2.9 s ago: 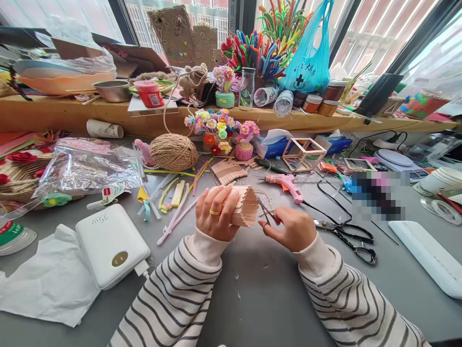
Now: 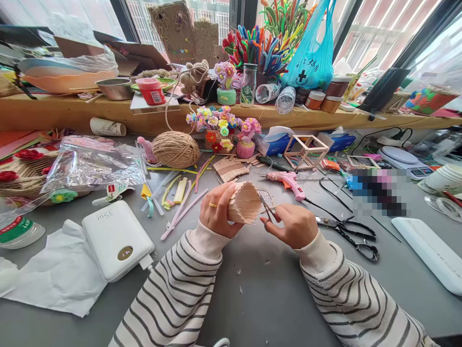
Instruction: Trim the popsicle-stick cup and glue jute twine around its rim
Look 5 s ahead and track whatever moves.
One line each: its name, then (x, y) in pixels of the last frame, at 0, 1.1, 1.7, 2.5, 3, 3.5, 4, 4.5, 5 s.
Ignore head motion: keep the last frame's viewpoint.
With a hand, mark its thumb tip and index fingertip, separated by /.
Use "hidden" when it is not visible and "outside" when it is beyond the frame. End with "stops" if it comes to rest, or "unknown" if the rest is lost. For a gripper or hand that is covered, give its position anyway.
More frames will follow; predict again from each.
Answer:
popsicle-stick cup: (243, 203) (232, 190) (237, 200) (237, 199) (238, 201) (238, 199) (196, 182) (240, 190) (235, 198)
small silver scissors: (269, 209) (275, 200) (276, 206) (264, 219) (266, 216) (266, 215) (263, 209) hidden hidden
left hand: (250, 214)/(236, 187) (243, 201)/(226, 185) (225, 192)/(219, 185) (221, 188)/(226, 188) (223, 188)/(229, 190) (223, 189)/(228, 189) (176, 182)/(200, 177) (233, 201)/(231, 187) (243, 221)/(228, 193)
right hand: (264, 216)/(278, 222) (267, 208)/(281, 219) (267, 223)/(272, 226) (258, 235)/(274, 239) (266, 233)/(269, 247) (264, 228)/(271, 244) (259, 219)/(273, 227) (251, 210)/(255, 184) (236, 226)/(233, 186)

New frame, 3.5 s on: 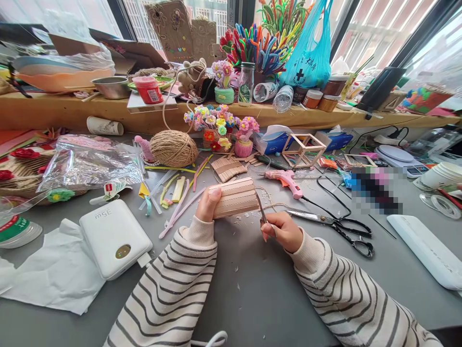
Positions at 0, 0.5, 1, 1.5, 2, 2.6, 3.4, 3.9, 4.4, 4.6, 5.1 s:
popsicle-stick cup: (235, 198) (194, 180) (237, 189) (232, 196) (222, 218) stops
small silver scissors: (262, 212) (259, 208) hidden hidden hidden hidden (249, 211) stops
ball of jute twine: (173, 149) (173, 149) (173, 149) (173, 149) (173, 149) (173, 150) (145, 132) (18, 88) (146, 154) (154, 170) (154, 170)
left hand: (221, 187)/(225, 187) (173, 180)/(198, 175) (230, 199)/(229, 186) (240, 219)/(226, 191) (178, 174)/(159, 142) (183, 162)/(165, 136) (158, 163)/(98, 110) (71, 142)/outside (164, 175)/(127, 141) (163, 185)/(141, 154) (213, 185)/(219, 184)
right hand: (261, 226)/(269, 241) (257, 217)/(270, 225) (248, 208)/(253, 183) (234, 224)/(231, 184) (223, 246)/(221, 200) (239, 221)/(237, 181) (195, 165)/(202, 135) (202, 139)/(207, 147) (247, 136)/(249, 139) (247, 160)/(249, 163) (244, 174)/(245, 176)

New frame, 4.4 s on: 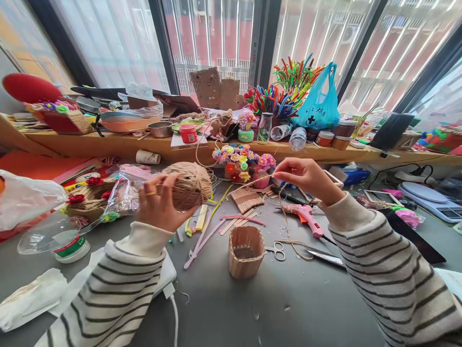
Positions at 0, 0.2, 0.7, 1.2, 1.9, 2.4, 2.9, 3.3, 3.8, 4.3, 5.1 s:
ball of jute twine: (186, 186) (188, 199) stops
left hand: (197, 204)/(176, 177) (193, 212)/(180, 184) (243, 220)/(247, 218) (228, 227)/(233, 225) (229, 231)/(234, 228) (228, 232)/(235, 227) (242, 257)/(239, 225) (228, 228)/(235, 223) (237, 248)/(237, 226) (243, 265)/(238, 226) (238, 242)/(235, 228)
right hand: (273, 178)/(273, 179) (274, 200)/(274, 201) (271, 212)/(270, 213) (262, 225)/(259, 225) (263, 229)/(259, 229) (265, 230)/(260, 231) (267, 230)/(260, 230) (265, 227)/(260, 226) (265, 230)/(260, 230) (270, 234)/(262, 231) (283, 254)/(272, 246)

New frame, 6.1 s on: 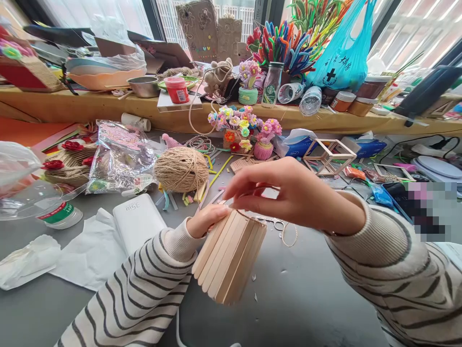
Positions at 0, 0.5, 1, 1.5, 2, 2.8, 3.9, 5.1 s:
popsicle-stick cup: hidden hidden (234, 237) (236, 216) (239, 207) stops
right hand: (238, 203)/(228, 205) (220, 207)/(214, 202) (236, 189)/(230, 183) (268, 178)/(260, 186) (280, 173)/(269, 177) (245, 189)/(243, 188) (242, 187)/(239, 190) (266, 169)/(265, 173)

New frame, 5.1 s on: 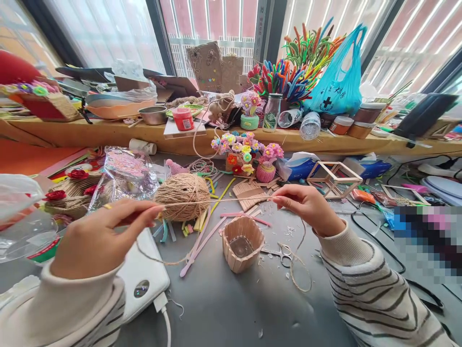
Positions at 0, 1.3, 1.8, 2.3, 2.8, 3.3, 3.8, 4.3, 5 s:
right hand: (272, 201)/(270, 203) (270, 190)/(268, 192) (277, 177)/(274, 178) (262, 189)/(262, 194) (250, 202)/(247, 206) (246, 209)/(243, 204) (241, 213)/(238, 204) (247, 212)/(247, 211) (263, 192)/(271, 215)

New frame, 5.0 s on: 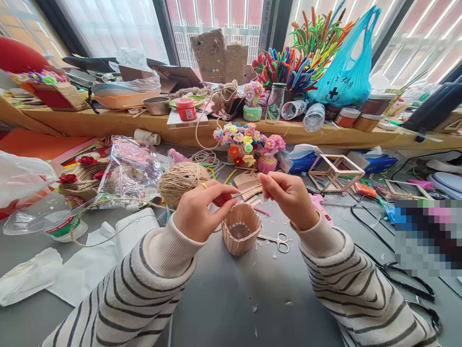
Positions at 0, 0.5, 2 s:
left hand: (235, 199)/(239, 195) (223, 206)/(225, 207) (235, 242)/(225, 212)
right hand: (260, 177)/(267, 201) (252, 185)/(262, 204) (249, 200)/(263, 214)

